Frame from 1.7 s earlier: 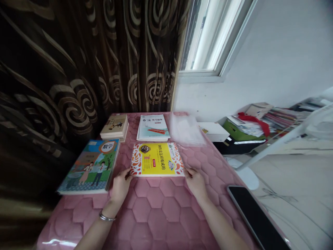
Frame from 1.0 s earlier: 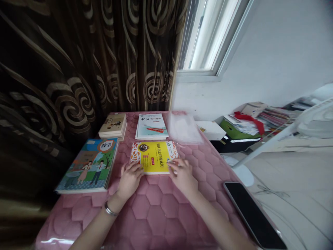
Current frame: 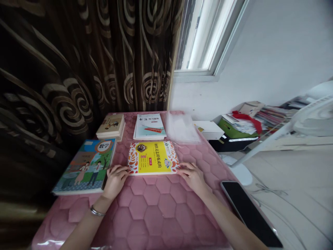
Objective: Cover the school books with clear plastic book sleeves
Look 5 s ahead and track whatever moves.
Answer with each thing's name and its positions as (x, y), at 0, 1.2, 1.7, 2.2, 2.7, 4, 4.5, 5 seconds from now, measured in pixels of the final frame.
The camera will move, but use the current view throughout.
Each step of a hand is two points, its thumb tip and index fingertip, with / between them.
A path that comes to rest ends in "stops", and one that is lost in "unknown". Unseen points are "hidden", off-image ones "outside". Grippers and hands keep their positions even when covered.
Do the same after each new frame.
yellow book with red and white patterned borders: (152, 158) (153, 157) (153, 158) (157, 170) (154, 160) stops
left hand: (127, 172)/(129, 176) (163, 174)/(166, 169) (164, 176)/(169, 169) (144, 184)/(146, 181) (134, 166)/(140, 166) (147, 189)/(149, 188) (142, 186)/(143, 187) (135, 186)/(137, 189)
right hand: (179, 170)/(175, 171) (159, 147)/(158, 144) (155, 142)/(156, 139) (170, 161)/(173, 163) (166, 162)/(172, 169) (152, 189)/(150, 187) (160, 186)/(158, 186) (175, 186)/(172, 187)

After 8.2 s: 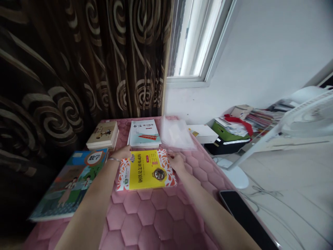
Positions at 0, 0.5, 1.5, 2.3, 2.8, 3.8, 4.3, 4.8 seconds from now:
yellow book with red and white patterned borders: (147, 169) (148, 168) (145, 169) (146, 169) (146, 170) (146, 171) (151, 180) (151, 178)
left hand: (133, 154)/(131, 152) (131, 166)/(135, 169) (135, 190)/(138, 190) (118, 191)/(122, 194) (116, 190)/(123, 192) (158, 190)/(161, 184) (149, 205)/(158, 198) (125, 183)/(135, 173)
right hand: (166, 156)/(164, 155) (169, 159)/(166, 157) (154, 187)/(152, 188) (174, 183)/(172, 185) (173, 184)/(172, 185) (147, 152)/(148, 148) unknown

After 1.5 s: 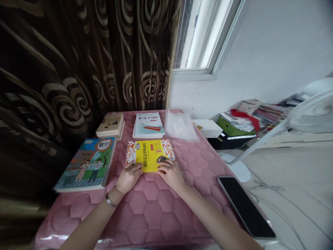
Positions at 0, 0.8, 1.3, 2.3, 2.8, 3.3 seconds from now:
yellow book with red and white patterned borders: (150, 155) (151, 155) (151, 156) (151, 157) (156, 164) (156, 163)
left hand: (141, 172)/(143, 173) (126, 172)/(129, 175) (124, 171)/(130, 174) (162, 173)/(164, 168) (153, 184)/(162, 179) (132, 166)/(141, 158)
right hand: (158, 171)/(156, 171) (176, 168)/(175, 170) (176, 168)/(175, 170) (151, 141)/(153, 138) unknown

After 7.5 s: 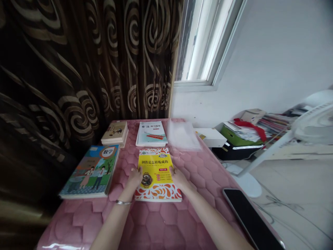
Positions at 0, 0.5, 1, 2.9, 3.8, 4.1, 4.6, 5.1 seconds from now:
yellow book with red and white patterned borders: (156, 172) (157, 167) (126, 170) (94, 169) stops
left hand: (145, 167)/(144, 167) (141, 161)/(140, 166) unknown
right hand: (167, 165)/(165, 172) (169, 160)/(167, 168) (142, 162)/(140, 169) (106, 164)/(108, 168) (102, 200)/(102, 187) (105, 197)/(104, 185) (105, 196)/(104, 187) (105, 196)/(103, 187)

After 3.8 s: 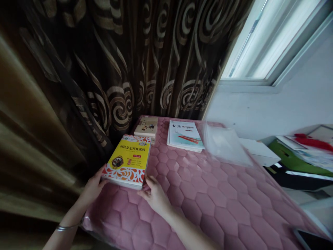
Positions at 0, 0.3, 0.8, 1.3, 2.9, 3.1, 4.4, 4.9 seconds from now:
clear plastic book sleeve: hidden hidden hidden hidden hidden hidden (268, 156) (229, 182)
left hand: (107, 178)/(107, 166) (107, 178)/(106, 165) (106, 176)/(107, 165) (105, 176)/(106, 166) (183, 172)/(182, 166) (183, 171)/(182, 165) (182, 163)/(181, 163) unknown
right hand: (138, 192)/(138, 178) (140, 189)/(139, 177) (140, 188)/(138, 179) (140, 188)/(138, 179) (207, 183)/(200, 177) unknown

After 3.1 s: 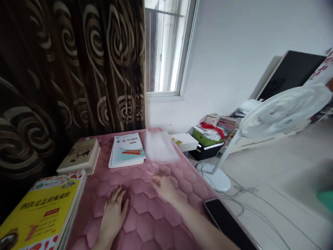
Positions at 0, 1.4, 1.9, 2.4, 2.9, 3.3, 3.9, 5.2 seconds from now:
clear plastic book sleeve: hidden (164, 166) (156, 194) (151, 216) (149, 229) (156, 223) (150, 214) (150, 214)
left hand: (124, 200)/(125, 191) (118, 193)/(121, 191) unknown

